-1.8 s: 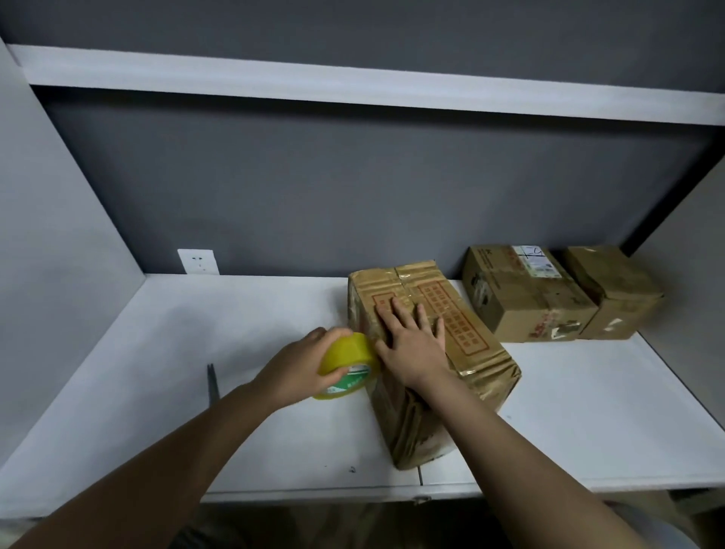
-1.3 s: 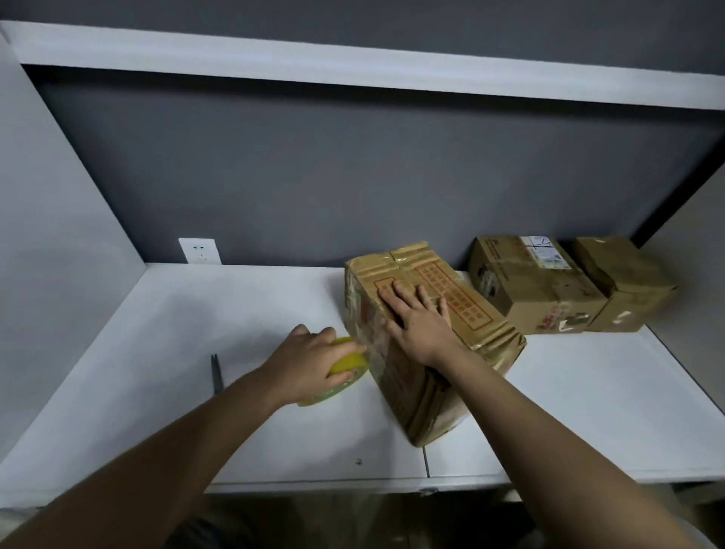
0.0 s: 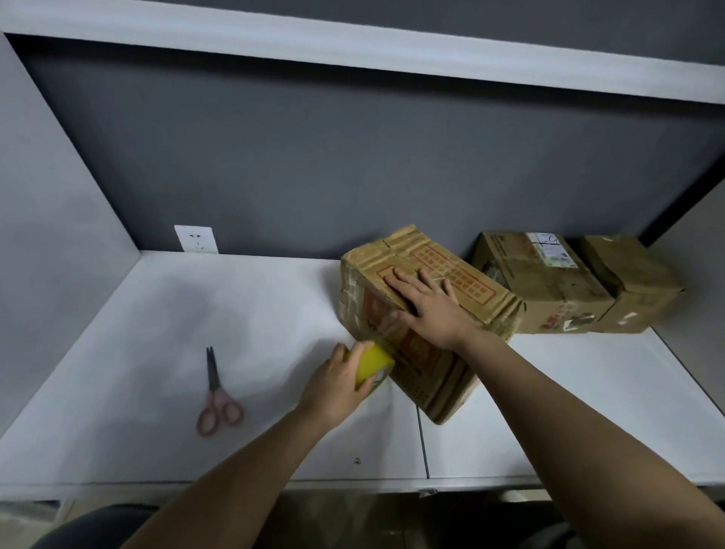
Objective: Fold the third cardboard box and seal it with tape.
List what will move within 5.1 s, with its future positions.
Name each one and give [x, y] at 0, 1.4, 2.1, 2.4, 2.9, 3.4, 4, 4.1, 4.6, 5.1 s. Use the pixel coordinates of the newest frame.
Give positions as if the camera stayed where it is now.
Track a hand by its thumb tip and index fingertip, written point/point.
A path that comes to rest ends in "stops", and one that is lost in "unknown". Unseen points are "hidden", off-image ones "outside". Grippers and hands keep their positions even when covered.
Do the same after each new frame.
large cardboard box with red print: [427, 320] [414, 306] stops
yellow tape roll: [368, 366] [377, 372] [377, 372] [382, 374] [378, 371] [377, 371] [368, 384] [365, 389] [291, 400] [246, 399]
pink-handled scissors: [216, 395] [153, 409] [319, 392] [481, 409] [479, 380] [447, 376] [442, 388] [441, 400] [375, 425] [303, 411]
left hand: [378, 370]/[370, 338] [209, 401]/[213, 403] [342, 320]/[344, 329] [381, 351]/[365, 335] [383, 376]/[368, 346] [380, 376]/[366, 346] [370, 399]/[358, 362] [365, 405]/[354, 367] [291, 436]/[295, 392] [222, 466]/[263, 421]
right hand: [390, 307]/[386, 271] [228, 409]/[229, 420] [347, 383]/[343, 384] [449, 399]/[472, 417] [447, 366]/[458, 392] [427, 365]/[448, 391] [434, 389]/[453, 401] [431, 400]/[453, 410] [383, 418]/[405, 439] [320, 400]/[329, 414]

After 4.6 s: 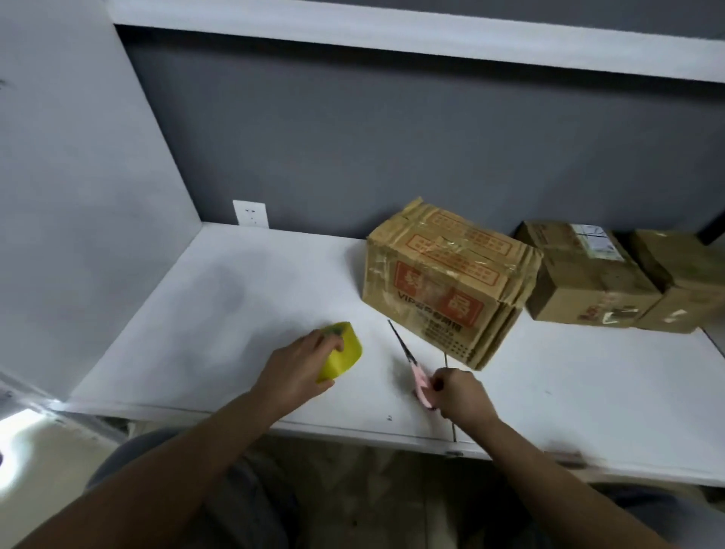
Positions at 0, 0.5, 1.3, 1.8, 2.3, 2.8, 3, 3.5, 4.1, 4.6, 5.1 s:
large cardboard box with red print: [450, 282] [450, 282] [451, 275] [449, 271] [445, 294] [450, 297] [445, 297] [447, 297] [437, 302] [450, 299] [499, 267]
yellow tape roll: [336, 351] [296, 352] stops
pink-handled scissors: [416, 368] [350, 358] [405, 337] stops
left hand: [333, 386]/[339, 346] [271, 407]/[307, 373] [433, 268]/[438, 233] [412, 300]/[424, 256] [408, 263]/[386, 233] [430, 250]/[394, 228] [465, 250]/[464, 222] [456, 230]/[421, 203] [436, 284]/[397, 252] [442, 294]/[416, 283] [499, 256]/[484, 247]
right hand: [417, 380]/[436, 400] [359, 361]/[365, 375] [438, 269]/[445, 241] [436, 293]/[446, 261] [476, 241]/[490, 224] [494, 256]/[503, 262] [469, 268]/[472, 243] [466, 305]/[457, 292] [466, 256]/[476, 237] [505, 288]/[509, 283] [552, 252]/[552, 265]

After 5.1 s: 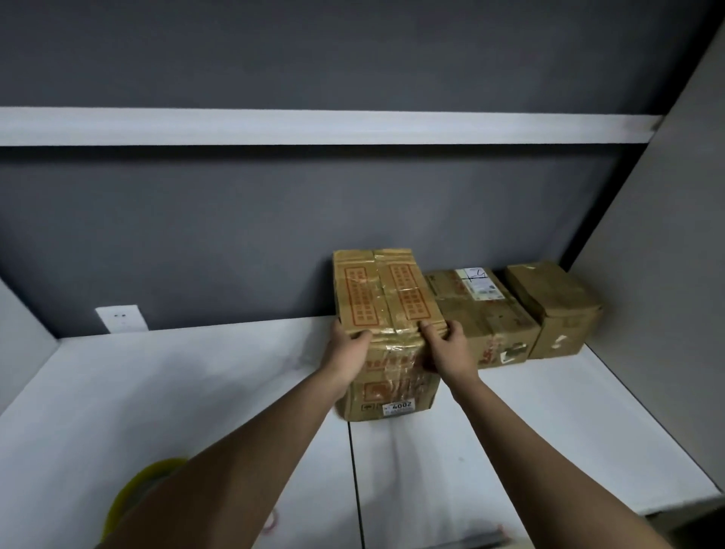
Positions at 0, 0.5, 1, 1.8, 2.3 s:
large cardboard box with red print: [386, 333] [400, 320] [406, 318] stops
yellow tape roll: [149, 500] [149, 500] [149, 500] [204, 431] [258, 365]
pink-handled scissors: [270, 520] [270, 520] [270, 520] [294, 410] [327, 369]
left hand: [372, 328]/[361, 319] [402, 309]/[375, 303] [219, 410]/[225, 418] [224, 444]/[224, 421] [263, 375]/[265, 367]
right hand: [419, 317]/[433, 322] [438, 304]/[454, 308] [282, 448]/[284, 428] [286, 439]/[301, 433] [320, 405]/[332, 396]

